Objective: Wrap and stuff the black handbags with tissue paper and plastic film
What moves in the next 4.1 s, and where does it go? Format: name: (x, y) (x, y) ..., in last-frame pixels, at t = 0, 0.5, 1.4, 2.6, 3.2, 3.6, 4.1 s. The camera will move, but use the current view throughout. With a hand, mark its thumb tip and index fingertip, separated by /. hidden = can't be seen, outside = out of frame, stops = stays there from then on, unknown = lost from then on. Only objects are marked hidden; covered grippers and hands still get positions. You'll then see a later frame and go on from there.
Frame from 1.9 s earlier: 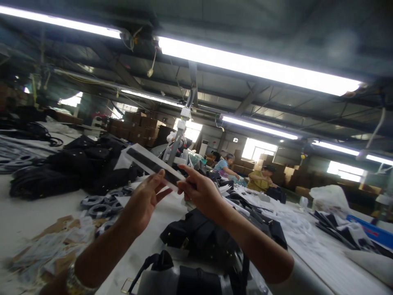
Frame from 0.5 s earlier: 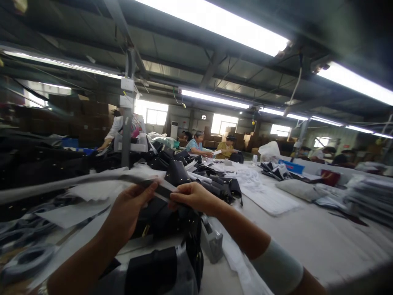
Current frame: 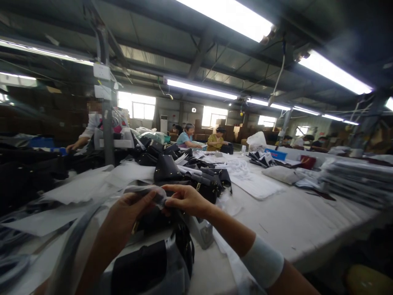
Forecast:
black handbag strap with gold buckle: (144, 193) (129, 209) (44, 229) (31, 225) (51, 276) (21, 263) (45, 231)
translucent white strap sleeve: (101, 208) (114, 221) (131, 219) (180, 190) stops
left hand: (160, 190)/(160, 191) (136, 209)/(127, 186) unknown
right hand: (164, 204)/(158, 189) (162, 196)/(171, 205) (177, 215)/(182, 219) (44, 220)/(52, 232) (64, 256)/(71, 262) (34, 253)/(55, 257) (27, 250)/(28, 227)

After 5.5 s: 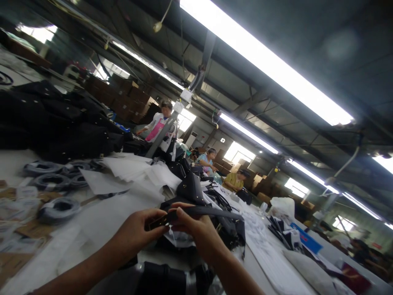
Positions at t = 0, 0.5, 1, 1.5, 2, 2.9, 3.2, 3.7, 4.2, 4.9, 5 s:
black handbag strap with gold buckle: (193, 212) (189, 212) (190, 214) (178, 209) (182, 209) (171, 193) (165, 195) (158, 191) (157, 224) (152, 223) (153, 223)
left hand: (170, 228)/(172, 221) (170, 231)/(171, 222) (172, 238)/(172, 227) (170, 230)/(168, 221) (164, 219)/(168, 213) (166, 231)/(166, 226) (166, 228)/(166, 223) (156, 230)/(162, 215) (153, 231)/(152, 219) (151, 221)/(153, 217) (152, 221)/(154, 219)
right hand: (179, 209)/(174, 206) (204, 198)/(200, 201) (210, 198)/(208, 200) (193, 199)/(188, 197) (185, 200)/(180, 202) (164, 202)/(157, 204) (151, 175)/(152, 168) (188, 155)/(169, 157) (170, 220)/(163, 224) (145, 241)/(147, 212) (146, 240)/(147, 215)

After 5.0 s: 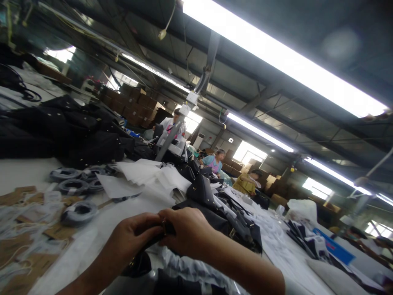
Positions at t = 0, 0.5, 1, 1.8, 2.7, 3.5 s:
black handbag strap with gold buckle: (166, 229) (139, 235) (133, 202) (162, 242) (159, 250) (153, 253)
right hand: (160, 246)/(159, 220) (165, 243)/(168, 224) (156, 248)/(149, 220) (178, 228)/(170, 227) (167, 255)/(167, 242) (159, 260)/(158, 247)

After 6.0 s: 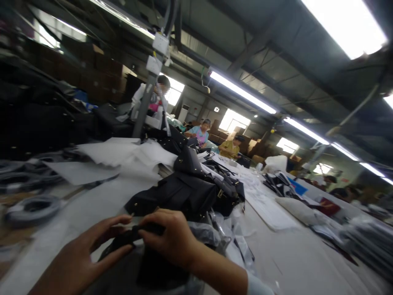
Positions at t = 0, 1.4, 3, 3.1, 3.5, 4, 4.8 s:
black handbag strap with gold buckle: (132, 236) (121, 244) (109, 226) (110, 227) (124, 214) (137, 214) (137, 226)
right hand: (136, 237)/(135, 228) (132, 236)/(132, 236) (132, 217)/(138, 207) (138, 213)/(142, 204) (148, 206)/(149, 199) (161, 219)/(150, 202) (135, 250)/(127, 248)

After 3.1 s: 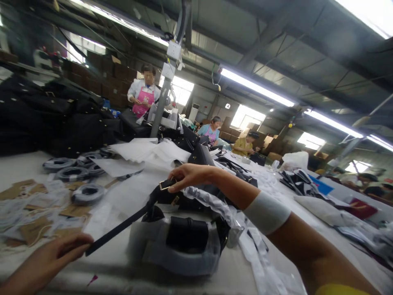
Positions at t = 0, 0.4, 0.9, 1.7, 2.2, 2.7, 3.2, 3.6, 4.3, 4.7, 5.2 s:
black handbag strap with gold buckle: (149, 202) (158, 194) (166, 197) (165, 206) (174, 223) (172, 221) (171, 215) (172, 213) (176, 211) (174, 213) (172, 215)
right hand: (168, 194)/(169, 189) (175, 190)/(174, 185) (184, 201)/(175, 188) (165, 224)/(160, 222) unknown

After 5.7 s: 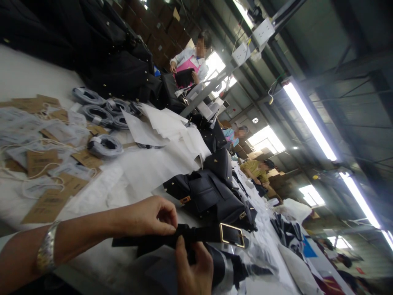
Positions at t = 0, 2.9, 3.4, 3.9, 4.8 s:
black handbag strap with gold buckle: (193, 234) (197, 234) (196, 237) (196, 236) (199, 240)

